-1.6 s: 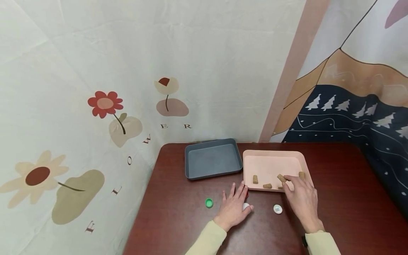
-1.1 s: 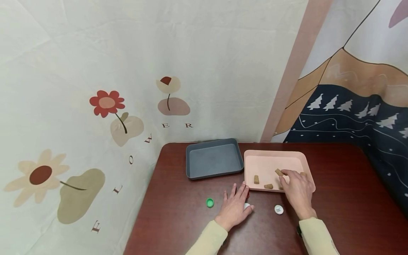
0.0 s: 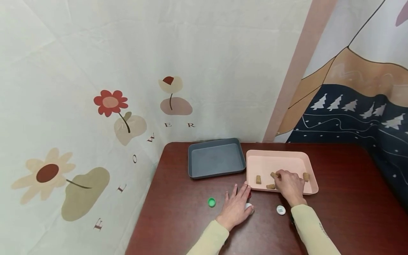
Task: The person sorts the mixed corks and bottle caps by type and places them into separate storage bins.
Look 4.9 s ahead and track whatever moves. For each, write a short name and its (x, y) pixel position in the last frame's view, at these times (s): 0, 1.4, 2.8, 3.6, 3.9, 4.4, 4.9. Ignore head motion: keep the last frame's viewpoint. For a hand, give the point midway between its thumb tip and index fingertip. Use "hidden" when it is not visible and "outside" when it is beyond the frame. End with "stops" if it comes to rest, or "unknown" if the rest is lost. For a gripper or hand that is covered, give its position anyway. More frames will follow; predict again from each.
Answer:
left hand: (247, 197) (234, 191) (189, 171) (188, 166) (188, 166) unknown
right hand: (270, 176) (275, 185) (282, 192) (282, 193) (282, 193) (282, 195) (283, 197)

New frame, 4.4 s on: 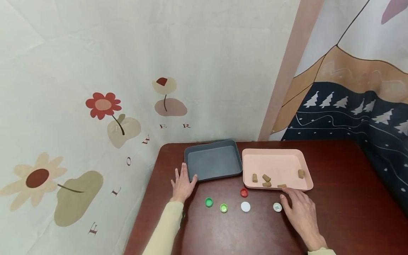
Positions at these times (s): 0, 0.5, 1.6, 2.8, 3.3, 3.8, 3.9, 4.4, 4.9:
dark gray tray: (213, 161) (213, 164) hidden (215, 170) stops
white printed bottle cap: (277, 207) (277, 207) (277, 207) (267, 198) (248, 185) (229, 178) (227, 177) (222, 177) (222, 177)
right hand: (278, 193) (279, 194) (273, 205) (261, 198) (242, 185) (223, 178) (220, 178) (216, 178) (216, 178)

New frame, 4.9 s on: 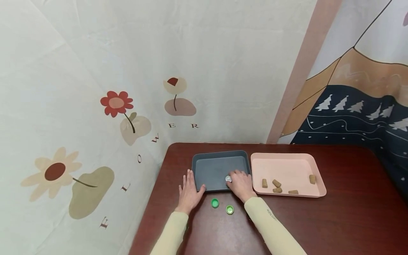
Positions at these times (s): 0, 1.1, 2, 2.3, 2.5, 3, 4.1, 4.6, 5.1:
plain white bottle cap: (252, 209) (252, 209) (252, 209) (252, 209) (252, 209) (252, 209) (252, 211) (253, 208) (256, 200)
right hand: (223, 179) (236, 186) (249, 204) (247, 206) (247, 208) (245, 210) (247, 212) (248, 210) (251, 201)

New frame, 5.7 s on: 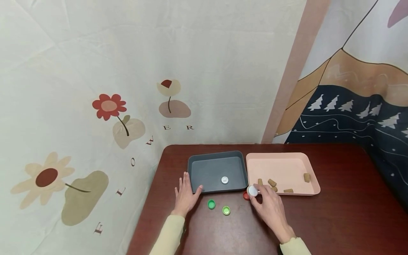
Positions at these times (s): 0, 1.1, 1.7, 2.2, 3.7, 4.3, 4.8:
plain white bottle cap: (252, 191) (237, 177) (233, 177) stops
right hand: (248, 192) (232, 178) (228, 178) (227, 178) (251, 198) (243, 198) (240, 197)

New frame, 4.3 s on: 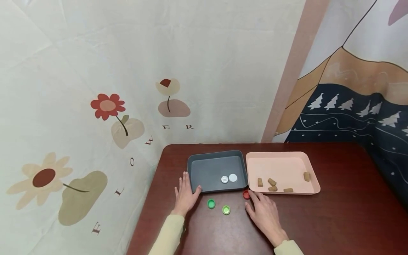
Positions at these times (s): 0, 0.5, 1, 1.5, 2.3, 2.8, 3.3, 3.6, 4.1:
red bottle cap: (247, 194) (246, 195) (243, 196) (241, 198) (241, 198) (235, 195) (226, 189) (221, 185) (213, 182)
right hand: (243, 198) (240, 197) (237, 197) (236, 200) (236, 198) (229, 197) (220, 191) (215, 186) (207, 183)

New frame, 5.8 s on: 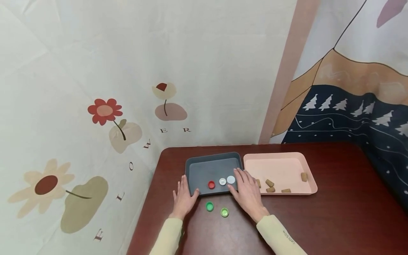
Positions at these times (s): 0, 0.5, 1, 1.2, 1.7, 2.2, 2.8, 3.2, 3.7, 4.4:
left hand: (186, 183) (186, 184) (185, 183) (185, 185) (191, 192) (206, 206) (207, 207) (207, 206) (208, 209) (207, 202)
right hand: (226, 179) (233, 187) (235, 190) stops

